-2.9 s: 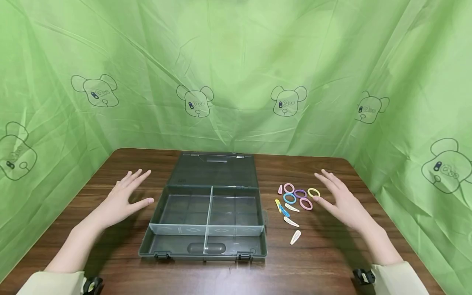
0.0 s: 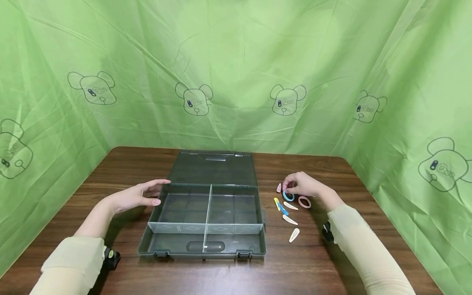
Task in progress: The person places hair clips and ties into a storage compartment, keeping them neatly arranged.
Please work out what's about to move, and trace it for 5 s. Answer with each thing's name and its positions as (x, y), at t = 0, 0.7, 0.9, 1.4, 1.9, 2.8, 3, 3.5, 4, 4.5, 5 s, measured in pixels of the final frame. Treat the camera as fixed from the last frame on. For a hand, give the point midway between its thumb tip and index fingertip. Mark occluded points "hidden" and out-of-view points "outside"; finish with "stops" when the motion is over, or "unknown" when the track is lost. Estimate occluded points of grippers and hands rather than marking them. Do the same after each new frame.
blue hair tie: (288, 196) (272, 186) (262, 185) (234, 177) (206, 182) (172, 201) (170, 207) (173, 215) (165, 219) stops
right hand: (285, 192) (270, 182) (260, 180) (232, 173) (203, 176) (169, 196) (168, 202) (169, 211) (168, 217) (178, 212) (200, 200)

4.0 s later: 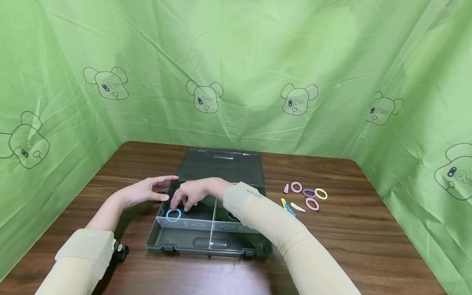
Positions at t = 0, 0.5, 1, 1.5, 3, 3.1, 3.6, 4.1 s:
right hand: (176, 212) (186, 208) (208, 198) (238, 199) (311, 198) (312, 199) (313, 202) (312, 203)

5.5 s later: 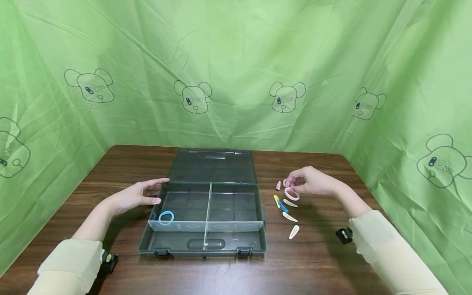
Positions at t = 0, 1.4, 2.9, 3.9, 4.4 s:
pink hair tie: (292, 194) (214, 193) (184, 219) stops
right hand: (289, 191) (212, 188) (178, 216) (186, 211) (206, 211)

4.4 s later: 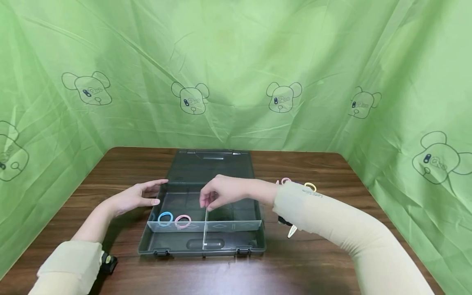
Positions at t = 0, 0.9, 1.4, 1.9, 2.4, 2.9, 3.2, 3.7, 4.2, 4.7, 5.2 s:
yellow hair tie: (310, 187) (310, 187) (310, 187) (310, 187) (310, 187) (310, 187) (309, 187) (310, 189) (310, 189) (307, 185) (298, 181)
right hand: (204, 211) (269, 185) (295, 177) (309, 174) (313, 178) (310, 182) (310, 184) (309, 187) (310, 186) (306, 182) (296, 178)

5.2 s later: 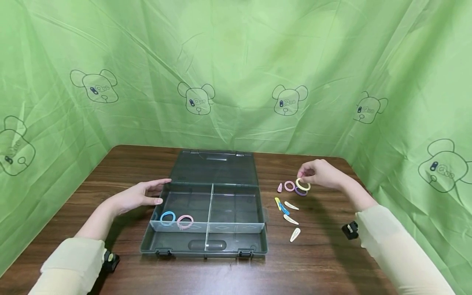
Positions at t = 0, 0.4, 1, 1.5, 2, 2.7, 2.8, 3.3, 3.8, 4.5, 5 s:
yellow hair tie: (303, 184) (295, 179) (273, 173) (251, 166) (225, 162) (196, 168) (194, 170) (184, 184) (182, 199) (197, 211) (201, 218)
right hand: (300, 182) (291, 176) (269, 169) (248, 161) (221, 157) (195, 162) (191, 164) (181, 180) (177, 195) (191, 208) (196, 215)

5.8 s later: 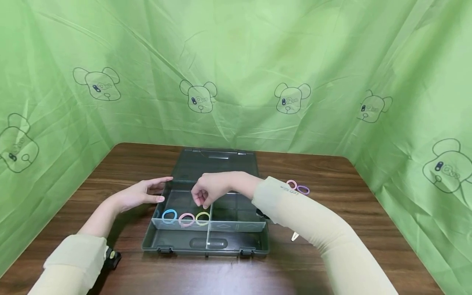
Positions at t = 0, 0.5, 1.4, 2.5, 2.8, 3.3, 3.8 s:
right hand: (201, 208) (222, 199) (280, 183) (303, 181) (305, 183) (305, 184) (303, 186)

